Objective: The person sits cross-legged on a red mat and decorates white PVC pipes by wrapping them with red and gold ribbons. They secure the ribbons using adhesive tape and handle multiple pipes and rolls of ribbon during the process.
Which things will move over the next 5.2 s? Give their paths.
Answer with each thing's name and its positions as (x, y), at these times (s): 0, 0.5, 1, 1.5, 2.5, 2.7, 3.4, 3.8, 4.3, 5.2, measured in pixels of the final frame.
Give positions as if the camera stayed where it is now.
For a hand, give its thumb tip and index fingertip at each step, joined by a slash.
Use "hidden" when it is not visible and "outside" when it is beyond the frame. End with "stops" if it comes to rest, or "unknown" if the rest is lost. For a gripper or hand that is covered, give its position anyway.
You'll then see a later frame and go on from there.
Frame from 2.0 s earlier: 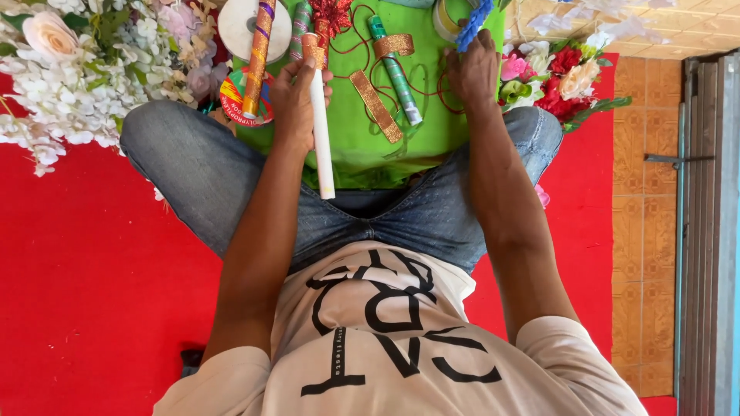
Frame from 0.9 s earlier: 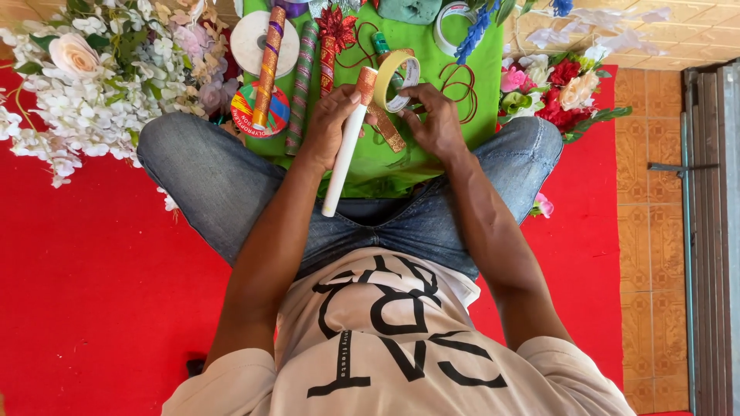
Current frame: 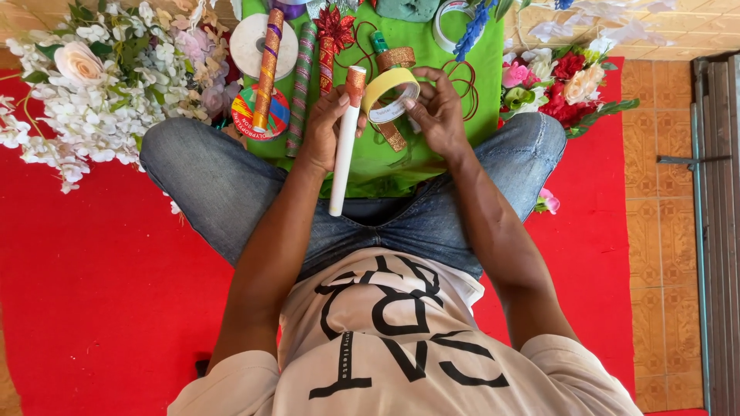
white PVC pipe with gold ribbon tip: (346, 141) (348, 144) (345, 141) (350, 142) (369, 149) (370, 150) (372, 148) (369, 148) (358, 146) (357, 148)
yellow adhesive tape roll: (390, 95) (392, 110) (393, 104) (398, 104) (394, 90) (395, 93) (406, 101) (404, 101) (403, 105) (454, 46)
left hand: (348, 98)/(354, 99) (362, 106)/(376, 96) (354, 103)/(357, 104) (359, 108)/(370, 95) (396, 119)/(398, 107) (401, 120)/(401, 115) (389, 106)/(396, 111) (385, 104)/(390, 113) (372, 101)/(381, 107) (367, 99)/(377, 101)
right hand: (404, 100)/(414, 74) (398, 115)/(398, 92) (409, 108)/(404, 85) (409, 111)/(408, 90) (413, 89)/(414, 91) (417, 90)/(418, 93) (424, 88)/(422, 94) (423, 89)/(420, 93) (427, 82)/(424, 73) (473, 53)/(494, 53)

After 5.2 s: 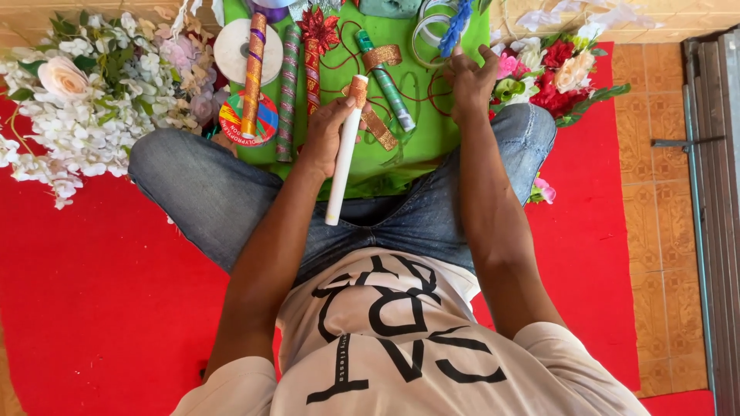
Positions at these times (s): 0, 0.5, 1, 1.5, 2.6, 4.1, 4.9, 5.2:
white PVC pipe with gold ribbon tip: (346, 150) (347, 146) (356, 158) (360, 166) (364, 166) (369, 164) stops
left hand: (353, 101)/(363, 102) (348, 99)/(357, 99) (365, 114)/(384, 119) (375, 120)/(397, 129) (389, 126)/(385, 131) (396, 135)/(380, 129) (389, 126)/(376, 117) (381, 121)/(375, 104)
right hand: (458, 48)/(480, 46) (392, 102)/(407, 73) (394, 103)/(411, 64) (395, 102)/(415, 64) (398, 102)/(408, 68) (396, 112)/(404, 74) (388, 114)/(399, 80) (390, 108)/(406, 73)

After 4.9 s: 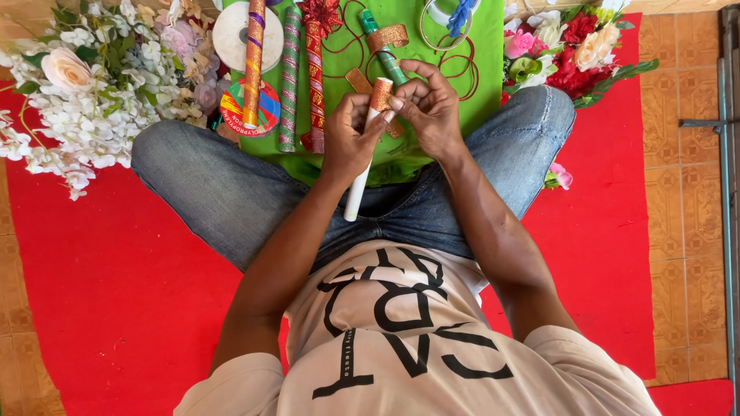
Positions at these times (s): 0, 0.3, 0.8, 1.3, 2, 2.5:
left hand: (393, 114)/(379, 104) (384, 109)/(378, 90) (376, 104)/(384, 103) (381, 110)/(401, 111) (384, 113)/(402, 116) (386, 114)/(402, 115)
right hand: (391, 101)/(403, 64) (393, 94)/(410, 56) (401, 89)/(414, 62) (403, 92)/(418, 56) (403, 92)/(415, 64) (404, 91)/(415, 65)

